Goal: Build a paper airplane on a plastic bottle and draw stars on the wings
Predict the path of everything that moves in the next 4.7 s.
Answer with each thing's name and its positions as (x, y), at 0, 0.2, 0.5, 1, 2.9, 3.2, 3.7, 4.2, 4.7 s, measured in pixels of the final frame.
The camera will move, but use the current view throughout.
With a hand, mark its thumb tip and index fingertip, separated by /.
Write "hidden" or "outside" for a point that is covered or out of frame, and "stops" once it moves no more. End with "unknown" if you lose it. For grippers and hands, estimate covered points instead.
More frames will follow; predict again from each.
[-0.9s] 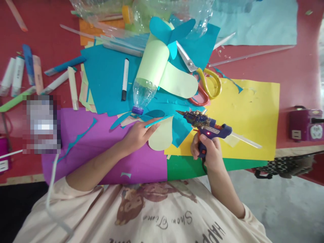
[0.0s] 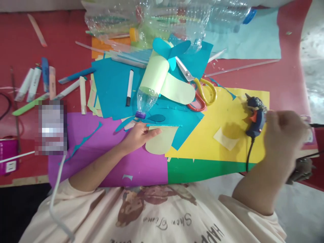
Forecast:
light green paper wing: (161, 139) (149, 133) (127, 115) (121, 110) (135, 106) stops
plastic bottle airplane: (153, 78) (153, 78) (154, 77) (159, 82) (162, 102) stops
left hand: (163, 130)/(148, 139) (152, 124)/(135, 135) (127, 103)/(121, 104) (115, 89)/(116, 95) (140, 93)/(139, 99) (141, 94)/(140, 100) (141, 93)/(139, 101) stops
right hand: (257, 115)/(258, 121) (181, 124)/(178, 125) (159, 124)/(159, 120) (184, 136)/(188, 141) (166, 131)/(160, 113) (167, 132)/(160, 114) (164, 133)/(159, 112) stops

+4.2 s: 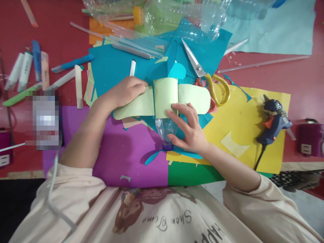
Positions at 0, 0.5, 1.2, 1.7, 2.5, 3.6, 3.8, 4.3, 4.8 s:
light green paper wing: (136, 104) (136, 104) (133, 102) (126, 97) stops
left hand: (145, 88)/(140, 95) (145, 88)/(140, 95) (138, 79)/(137, 82) (75, 89)/(120, 89) (149, 108)/(144, 118) (151, 109)/(147, 117) (151, 109)/(147, 118) stops

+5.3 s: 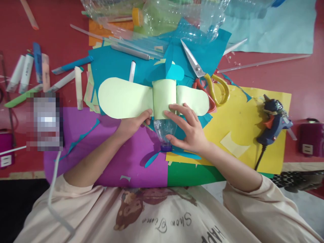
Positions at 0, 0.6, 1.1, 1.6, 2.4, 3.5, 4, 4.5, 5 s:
light green paper wing: (126, 99) (125, 99) (123, 99) (124, 98) (125, 97) (125, 97) (137, 98) (138, 101) (137, 104)
left hand: (152, 110)/(147, 120) (153, 110)/(148, 120) (152, 109)/(147, 120) (151, 111)/(146, 121) (151, 112)/(146, 123) (145, 107)/(145, 113) (140, 105)/(149, 96) (149, 112)/(153, 98) (152, 113)/(153, 91)
right hand: (166, 135)/(162, 115) (166, 135)/(161, 115) (165, 135)/(161, 114) (164, 136)/(160, 115) (165, 136)/(160, 116) (165, 137)/(175, 100) (165, 137)/(178, 97) (164, 140)/(179, 97) (164, 140)/(181, 96)

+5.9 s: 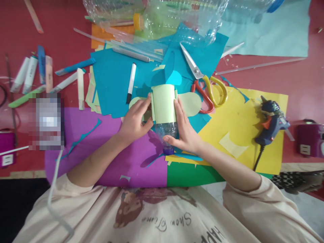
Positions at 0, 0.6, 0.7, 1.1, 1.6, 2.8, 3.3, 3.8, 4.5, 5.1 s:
light green paper wing: (139, 105) (139, 105) (139, 105) (140, 105) (140, 106) (140, 107) (140, 109) (147, 95) (152, 94) (153, 92)
plastic bottle airplane: (164, 105) (165, 106) (165, 106) (165, 106) (165, 106) (165, 106) (164, 104) (167, 91) (159, 62) (158, 64)
teal paper sheet: (198, 122) (198, 122) (198, 122) (198, 122) (198, 122) (198, 122) (198, 122) (198, 122) (198, 122) (172, 118)
left hand: (151, 116)/(156, 95) (152, 113)/(157, 95) (153, 114)/(157, 95) (155, 116)/(157, 95) (156, 119)/(157, 95) (157, 119)/(156, 96) (156, 119)/(153, 93) (148, 109)/(151, 98) (142, 104)/(148, 97) (146, 109)/(154, 99)

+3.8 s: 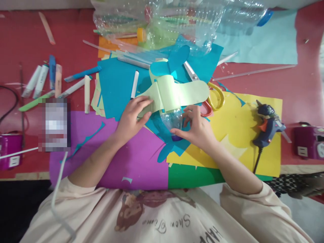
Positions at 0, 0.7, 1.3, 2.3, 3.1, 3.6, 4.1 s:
light green paper wing: (149, 100) (154, 98) stops
plastic bottle airplane: (169, 96) (160, 70) (159, 73) stops
teal paper sheet: (165, 128) (165, 128) (173, 121) (172, 132) (183, 96) (234, 56) (193, 94)
left hand: (150, 112)/(153, 102) (145, 108)/(150, 101) (148, 112)/(156, 103) unknown
right hand: (168, 130)/(182, 113) (187, 82)/(187, 70) (169, 113)/(171, 99) (180, 104)/(195, 114) (215, 85)/(207, 88) (257, 76)/(256, 73) (209, 84)/(207, 84)

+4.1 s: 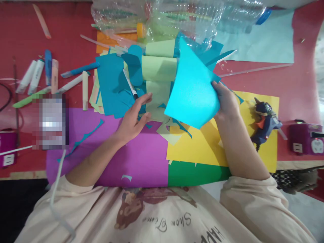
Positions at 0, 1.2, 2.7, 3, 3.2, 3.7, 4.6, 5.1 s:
teal paper sheet: (192, 91) (164, 124) (159, 105) (158, 125) (164, 132) (163, 141) (172, 145) (171, 142)
left hand: (151, 116)/(153, 94) (146, 104)/(143, 102) (134, 93)/(129, 92) (141, 98)/(135, 95) (150, 108)/(149, 107) (152, 119)/(159, 120) (159, 119)/(161, 121) (158, 120)/(159, 119)
right hand: (208, 81)/(207, 81) (184, 128)/(187, 128) (223, 146)/(209, 158) (216, 84)/(193, 102) (186, 95)/(181, 96) (173, 117)/(167, 120) (171, 131)/(168, 129) (170, 130)/(166, 127)

